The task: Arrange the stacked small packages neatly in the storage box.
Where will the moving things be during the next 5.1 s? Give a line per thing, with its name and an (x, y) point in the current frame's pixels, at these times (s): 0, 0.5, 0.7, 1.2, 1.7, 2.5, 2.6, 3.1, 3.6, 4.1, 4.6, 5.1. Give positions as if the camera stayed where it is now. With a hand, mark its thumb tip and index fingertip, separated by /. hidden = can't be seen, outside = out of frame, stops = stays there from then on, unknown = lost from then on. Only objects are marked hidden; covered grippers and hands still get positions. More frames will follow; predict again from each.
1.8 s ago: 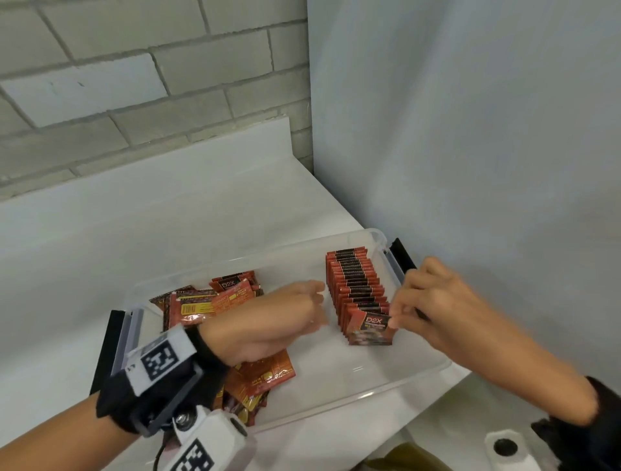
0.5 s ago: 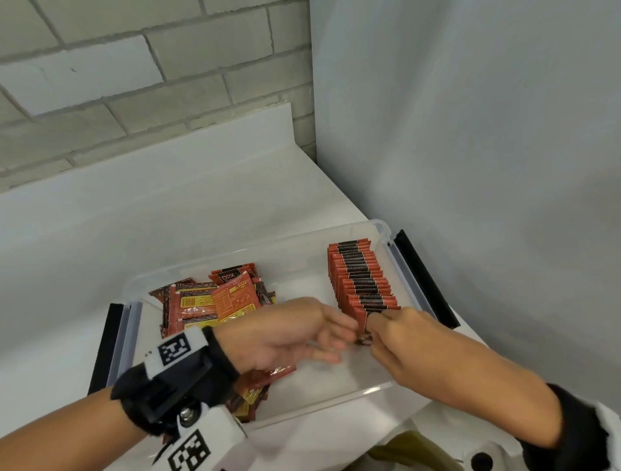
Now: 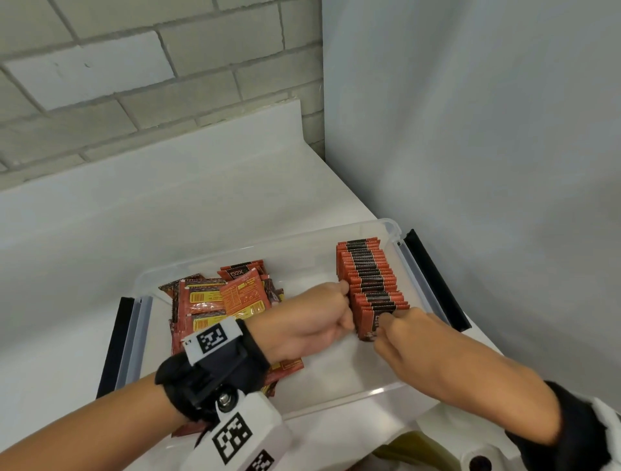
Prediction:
red coffee sachet: (373, 323) (375, 324) (370, 321) (386, 328) stops
bunch of red coffee sachets: (228, 298) (228, 298) (228, 298) (228, 298) (219, 323) (207, 301) (208, 285) (261, 227) (281, 224) (295, 227) (309, 249) (312, 230)
left hand: (339, 329)/(378, 297) (336, 342)/(357, 316) (287, 304)/(307, 277) (213, 330)/(225, 320) (205, 357)/(220, 280) (195, 313)/(189, 304) (181, 291)/(181, 285) (248, 233)/(254, 210) (281, 187)/(323, 202) (298, 207)/(322, 200) (317, 246)/(333, 239) (294, 222)/(304, 194)
right hand: (364, 331)/(369, 340) (362, 332)/(369, 350) (346, 336)/(366, 361) (252, 320)/(248, 307) (236, 346)/(247, 290) (239, 304)/(235, 286) (247, 283)/(244, 264) (283, 236)/(277, 211) (298, 235)/(290, 207) (312, 223)/(326, 184) (315, 232)/(308, 181) (339, 225)/(345, 199)

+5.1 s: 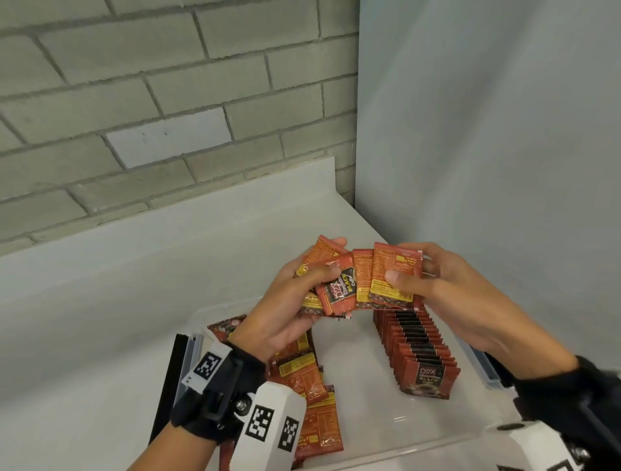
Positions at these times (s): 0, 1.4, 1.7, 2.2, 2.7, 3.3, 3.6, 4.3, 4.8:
bunch of red coffee sachets: (361, 279) (354, 292) (361, 279) (374, 271) (373, 280) (388, 275) (398, 261) (397, 271) (392, 284)
left hand: (342, 270)/(350, 244) (336, 251)/(353, 265) (333, 257)/(347, 260) (347, 265)/(359, 252) (346, 263)/(359, 257) (384, 280)/(378, 235) (416, 329)/(395, 190) (412, 314)/(401, 228) (416, 321)/(417, 243)
right hand: (383, 274)/(386, 250) (357, 296)/(350, 277) (373, 283)/(371, 263) (386, 266)/(371, 258) (373, 280)/(360, 264) (388, 272)/(369, 259) (379, 260)/(383, 237) (373, 262)/(378, 245) (351, 282)/(354, 256)

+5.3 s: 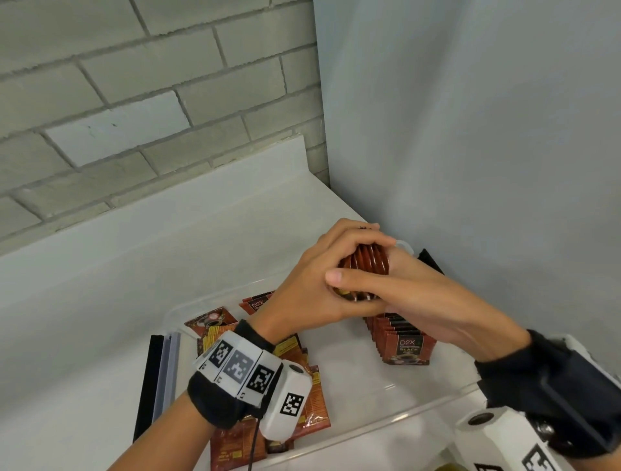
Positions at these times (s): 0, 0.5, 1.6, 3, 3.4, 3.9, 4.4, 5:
bunch of red coffee sachets: (363, 269) (379, 277) (415, 284) (447, 261) (445, 260) (441, 258) (436, 268) (428, 278)
red coffee sachet: hidden hidden (356, 291) (412, 351) stops
red coffee sachet: hidden hidden hidden hidden hidden hidden (406, 267) (394, 287)
left hand: (388, 297)/(392, 235) (398, 336)/(391, 210) (351, 266)/(362, 261) (405, 346)/(425, 352) (415, 365)/(430, 357) (393, 305)/(404, 315) (400, 272)/(396, 249) (381, 267)/(388, 262)
right hand: (324, 271)/(319, 257) (351, 283)/(344, 265) (391, 280)/(365, 261) (429, 234)/(416, 225) (432, 234)/(418, 229) (435, 235)/(417, 227) (426, 234)/(398, 224) (410, 270)/(385, 246)

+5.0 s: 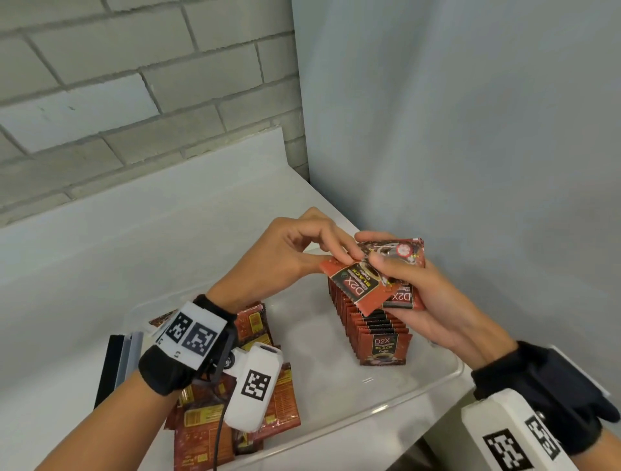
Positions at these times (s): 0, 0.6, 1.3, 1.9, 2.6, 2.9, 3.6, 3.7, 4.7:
bunch of red coffee sachets: (398, 272) (407, 260) (421, 251) (420, 251) (408, 254) (420, 252) (403, 258) (403, 260) (411, 254)
red coffee sachet: (362, 281) (356, 251) (383, 348) (388, 349) (394, 355) (385, 353) (385, 353) (385, 353) hidden
red coffee sachet: hidden hidden hidden hidden hidden (385, 241) (344, 263) (343, 264) (387, 358)
left hand: (351, 261)/(358, 256) (357, 259)/(353, 205) (376, 354)/(395, 349) (380, 352)/(400, 352) (395, 368)/(419, 352) (363, 265)/(343, 270) (336, 253)/(349, 194) (334, 256)/(344, 194) (380, 358)/(399, 357)
right hand: (378, 264)/(356, 240) (376, 257)/(373, 217) (420, 217)/(405, 203) (421, 216)/(404, 204) (402, 241)/(390, 205) (394, 238)/(389, 209) (380, 248)/(371, 218) (372, 258)/(371, 221) (386, 239)/(383, 211)

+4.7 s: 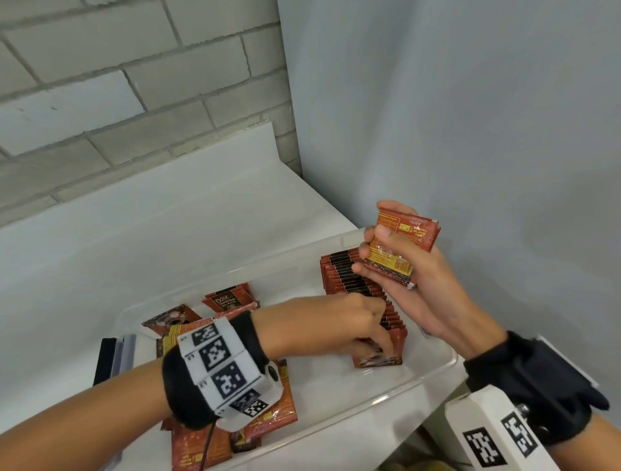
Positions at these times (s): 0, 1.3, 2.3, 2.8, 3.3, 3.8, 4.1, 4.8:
bunch of red coffee sachets: (402, 247) (397, 246) (378, 261) (394, 258) (391, 256) (399, 250) (400, 249) (395, 248)
red coffee sachet: hidden hidden (351, 255) (350, 262) (344, 261) (382, 364) (398, 357) (397, 350)
left hand: (375, 351)/(394, 349) (381, 357)/(402, 342) (337, 247)/(339, 236) (320, 226)/(342, 217) (343, 268)/(353, 239) (374, 369)/(398, 367) (379, 364)/(385, 369) (384, 366)/(391, 362)
right hand: (377, 232)/(373, 203) (397, 237)/(373, 198) (405, 218)/(350, 222) (359, 256)/(354, 222) (351, 266)/(356, 216) (403, 219)/(373, 204) (404, 219)/(374, 205) (402, 212)/(372, 203)

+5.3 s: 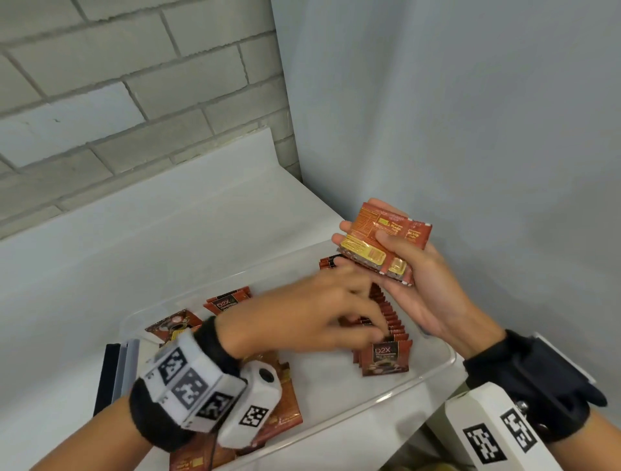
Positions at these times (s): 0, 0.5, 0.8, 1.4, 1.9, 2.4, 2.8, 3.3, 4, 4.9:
bunch of red coffee sachets: (387, 243) (390, 259) (381, 258) (392, 256) (405, 246) (404, 247) (402, 247) (398, 244) (389, 262) (393, 262)
red coffee sachet: hidden (350, 254) (346, 266) (345, 269) (377, 363) (393, 353) (394, 355) (396, 359) (386, 363) (386, 363)
left hand: (380, 336)/(387, 330) (349, 248)/(344, 221) (338, 260)/(334, 252) (328, 238)/(339, 216) (378, 366)/(399, 357) (387, 358)/(403, 362) (385, 370)/(406, 363) (390, 369)/(399, 362) (345, 259)/(345, 231) (310, 222)/(328, 211)
right hand: (375, 233)/(360, 210) (357, 253)/(343, 220) (397, 213)/(347, 223) (354, 261)/(352, 221) (390, 218)/(381, 204) (394, 216)/(381, 205) (395, 213)/(376, 202) (401, 216)/(373, 198) (360, 251)/(343, 229) (357, 254)/(354, 231)

